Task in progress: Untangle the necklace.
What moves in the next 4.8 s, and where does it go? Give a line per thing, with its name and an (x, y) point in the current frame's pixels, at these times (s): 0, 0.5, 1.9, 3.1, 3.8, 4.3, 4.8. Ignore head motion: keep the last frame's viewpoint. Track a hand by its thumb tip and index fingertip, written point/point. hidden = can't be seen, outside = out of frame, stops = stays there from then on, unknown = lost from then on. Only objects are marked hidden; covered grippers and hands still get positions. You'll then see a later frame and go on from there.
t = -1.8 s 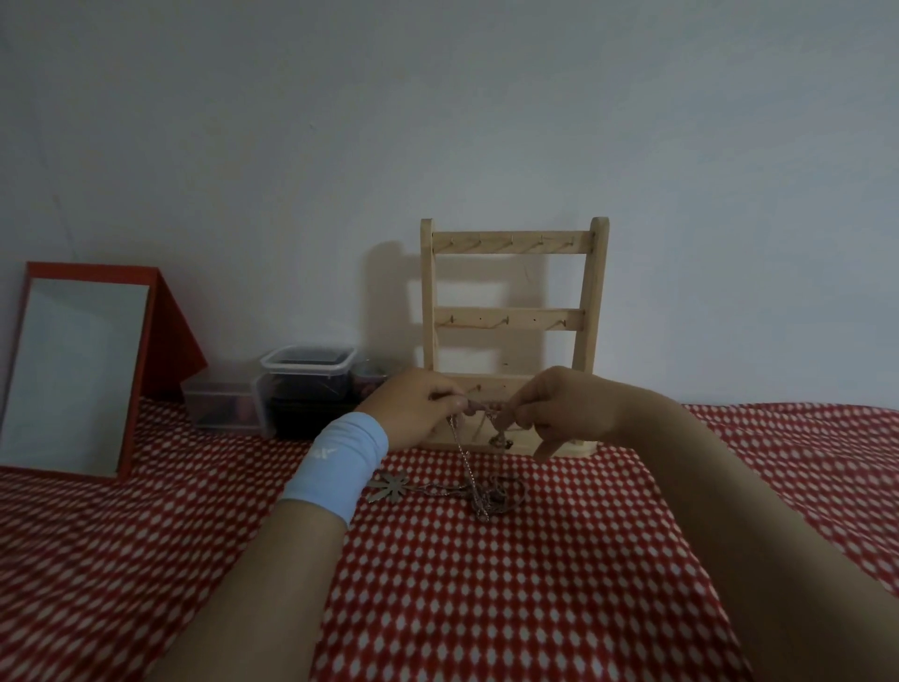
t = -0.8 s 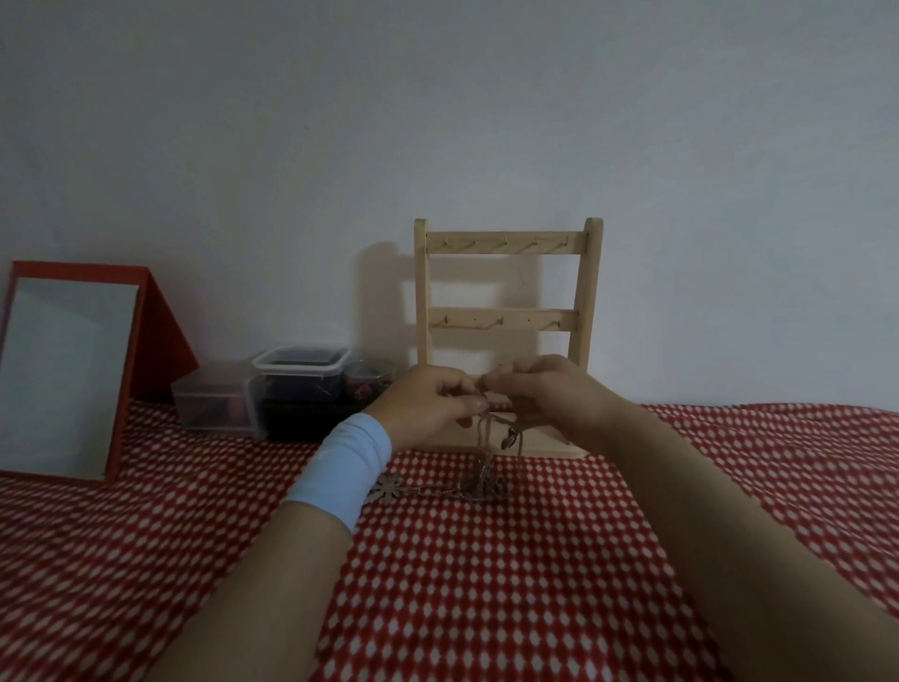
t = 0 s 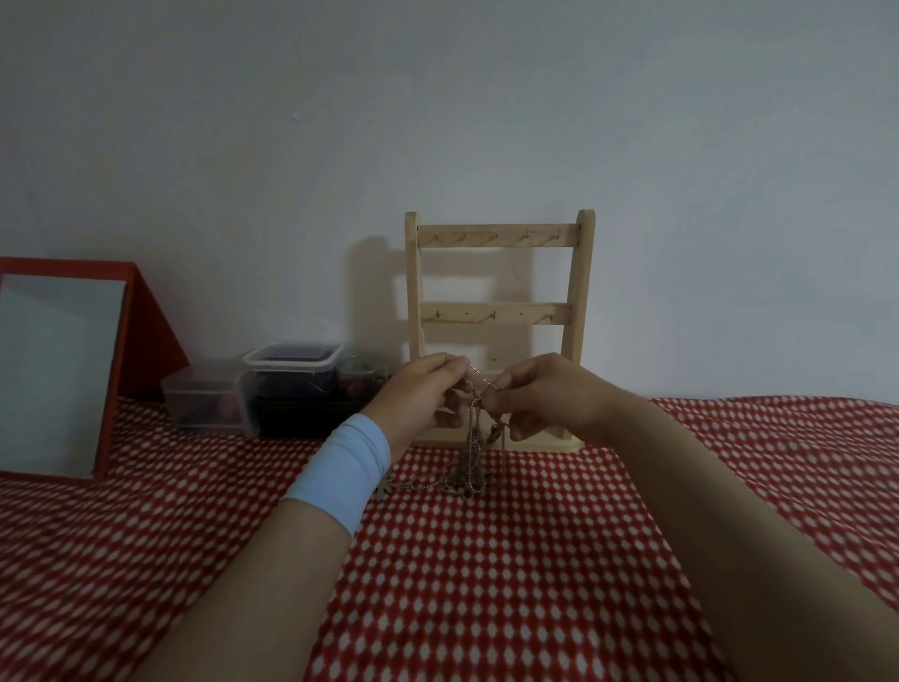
tangled silver necklaces: (472, 458) (461, 457) (482, 472) (457, 557) (440, 567) (435, 561) (446, 555)
left hand: (467, 360)/(479, 381) (478, 407)/(484, 402) (487, 407)/(488, 405) (387, 537)/(393, 562) (428, 491)/(427, 490) (444, 478)/(446, 474) (452, 477)/(452, 484)
right hand: (485, 406)/(483, 409) (486, 377)/(485, 388) (504, 412)/(507, 430) (459, 471)/(445, 488) (460, 478)/(469, 486) (470, 521)/(443, 511) (493, 481)/(475, 473)

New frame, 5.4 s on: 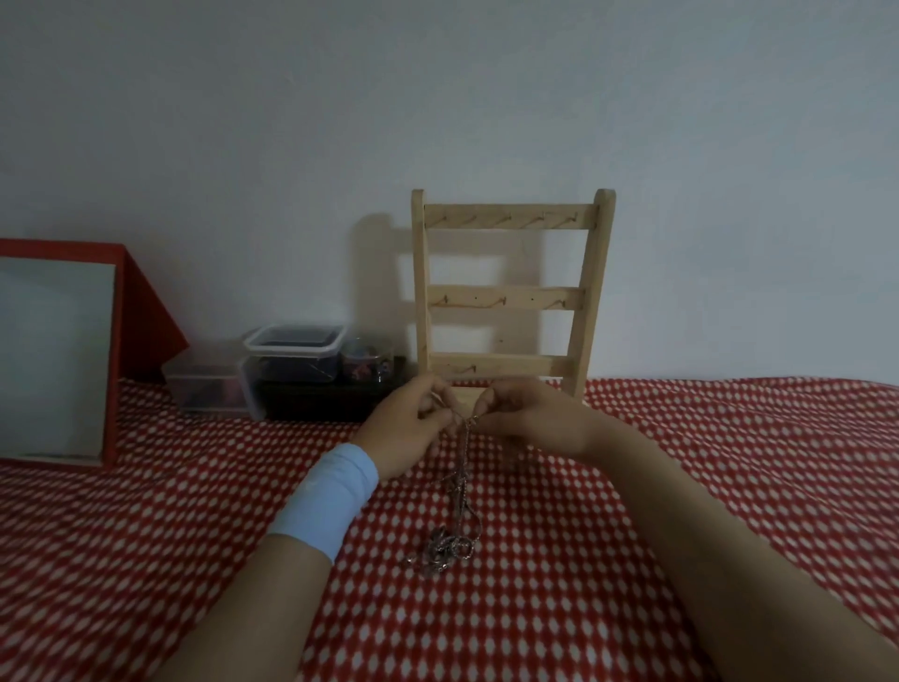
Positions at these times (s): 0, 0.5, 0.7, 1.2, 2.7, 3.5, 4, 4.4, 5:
tangled silver necklaces: (455, 513) (456, 509) (454, 509) (449, 503) (437, 473) (436, 479) stops
left hand: (448, 411)/(455, 410) (484, 429)/(478, 434) (475, 428)/(476, 424) (463, 429)/(468, 377) (427, 416)/(437, 429) (470, 396)/(478, 401) (456, 391)/(467, 398) (455, 394)/(453, 425) (453, 411)/(448, 395)
right hand: (478, 421)/(477, 429) (479, 398)/(484, 418) (483, 395)/(484, 402) (476, 427)/(470, 417) (505, 356)/(489, 382) (486, 348)/(478, 381) (460, 401)/(461, 399) (477, 410)/(472, 413) (494, 361)/(486, 389)

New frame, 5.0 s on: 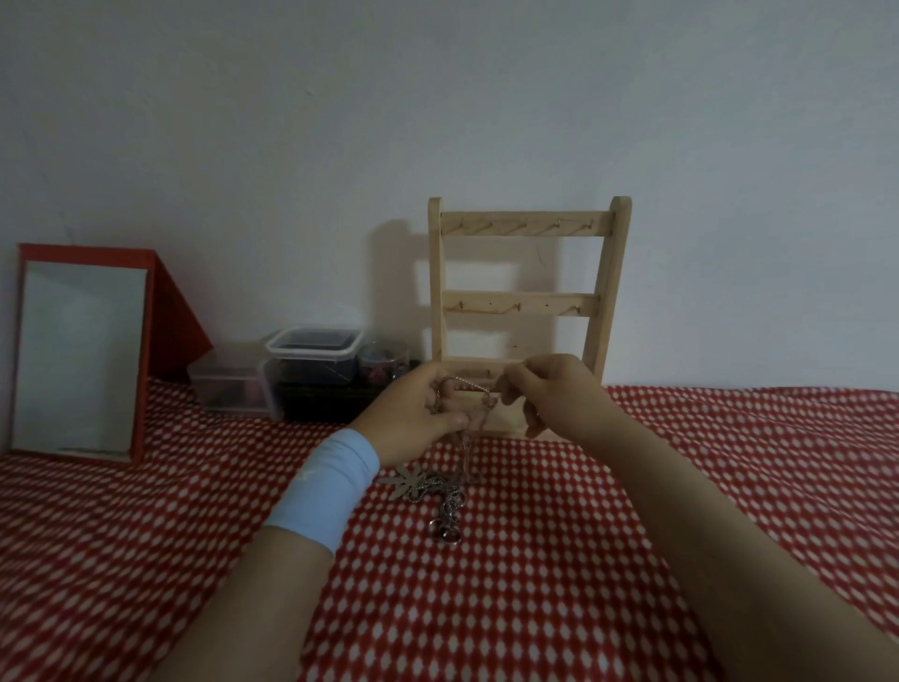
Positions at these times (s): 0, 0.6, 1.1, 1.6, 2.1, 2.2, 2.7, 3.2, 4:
tangled silver necklaces: (448, 485) (436, 489) (455, 508) (450, 510) (443, 487) (442, 489) (434, 495) (390, 504) (497, 512)
left hand: (467, 415)/(462, 399) (485, 439)/(488, 427) (473, 458)/(493, 462) (447, 492)/(441, 484) (405, 434)/(410, 428) (403, 430)/(410, 411) (417, 511)/(424, 517) (395, 528)/(403, 510) (482, 518)/(504, 496)
right hand: (508, 366)/(500, 394) (511, 348)/(516, 379) (513, 434)/(536, 445) (457, 509)/(462, 497) (476, 450)/(471, 446) (463, 466)/(460, 459) (479, 486)/(472, 477) (433, 489)/(424, 488) (528, 503)/(510, 505)

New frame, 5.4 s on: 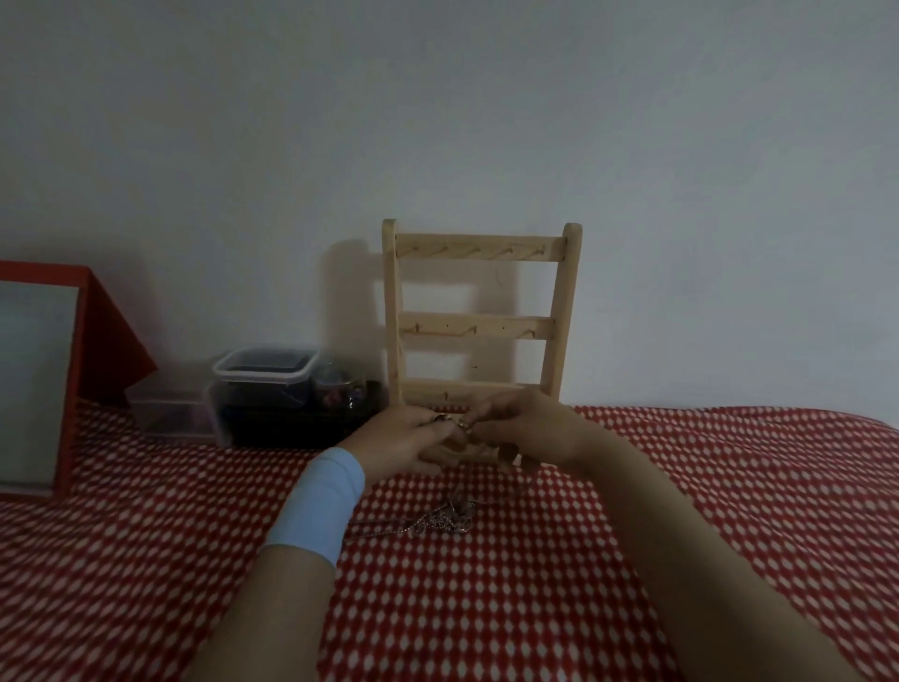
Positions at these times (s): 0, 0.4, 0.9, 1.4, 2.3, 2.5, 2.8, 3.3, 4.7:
left hand: (456, 423)/(470, 440) (426, 361)/(436, 387) (460, 397)/(463, 383) (421, 362)/(439, 388) (429, 357)/(449, 365) (422, 358)/(439, 374) (419, 359)/(436, 375) (431, 351)/(448, 351) (451, 418)/(461, 406)
right hand: (476, 424)/(465, 428) (476, 428)/(461, 430) (473, 393)/(473, 420) (475, 391)/(470, 389) (474, 385)/(477, 416) (481, 375)/(473, 398) (504, 355)/(509, 396) (473, 360)/(472, 390) (470, 380)/(463, 411)

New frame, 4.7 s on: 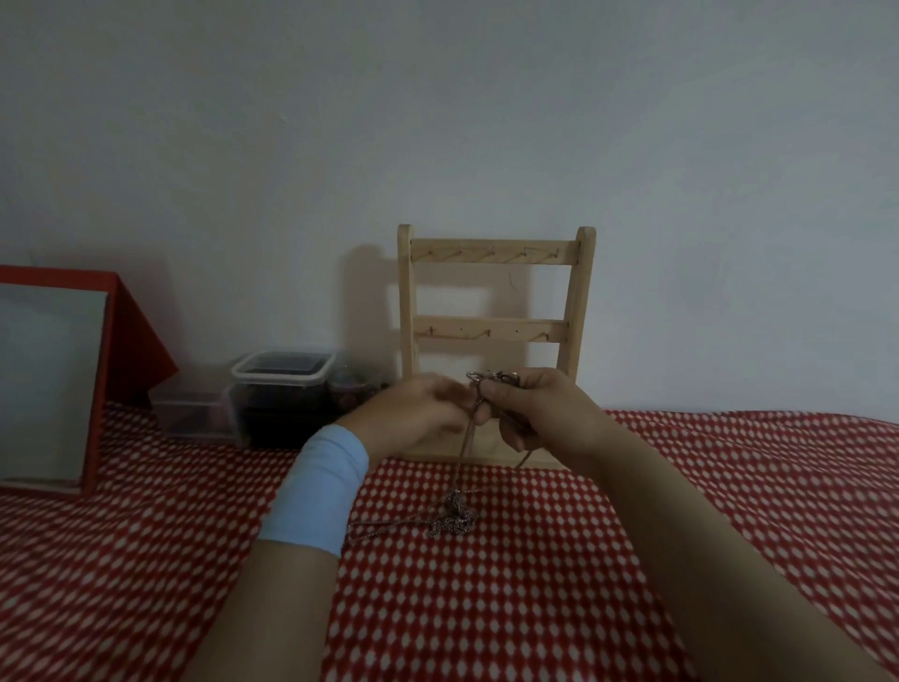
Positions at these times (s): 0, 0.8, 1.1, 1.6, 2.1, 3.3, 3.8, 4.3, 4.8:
tangled silver necklaces: (454, 498) (446, 505) (450, 506) (439, 506) (434, 505) (444, 507) stops
left hand: (466, 420)/(475, 408) (471, 426)/(477, 445) (471, 433)/(472, 450) (453, 396)/(460, 416) (471, 405)/(477, 407) (448, 382)/(459, 400) (448, 380)/(447, 402) (444, 356)/(448, 384) (435, 373)/(437, 387)
right hand: (485, 383)/(478, 413) (471, 413)/(460, 414) (469, 421)/(478, 437) (474, 412)/(472, 438) (478, 393)/(472, 418) (472, 416)/(475, 445) (477, 414)/(474, 422) (455, 429)/(447, 432) (481, 438)/(474, 437)

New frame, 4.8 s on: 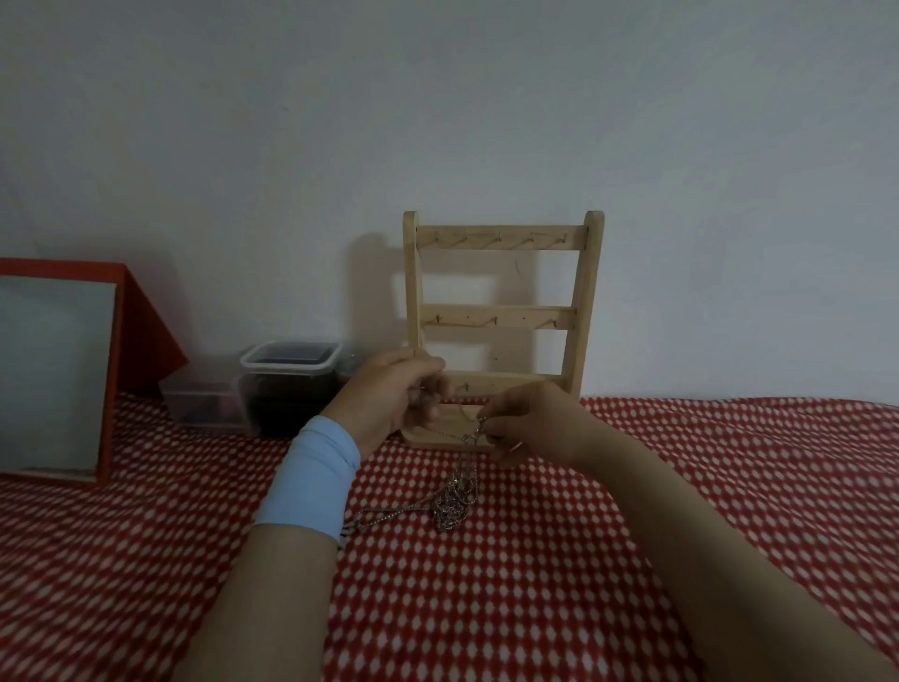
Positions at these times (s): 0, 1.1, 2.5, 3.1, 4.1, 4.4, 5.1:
left hand: (443, 361)/(444, 374) (442, 345)/(449, 367) (377, 325)/(392, 334) (461, 426)/(465, 423) (456, 400)/(464, 419) (462, 392)/(466, 421) (474, 408)/(479, 421)
right hand: (489, 426)/(482, 425) (489, 429)/(459, 414) (484, 424)/(476, 437) (487, 396)/(475, 413) (465, 413)/(460, 415) (474, 408)/(474, 422) (482, 412)/(474, 423)

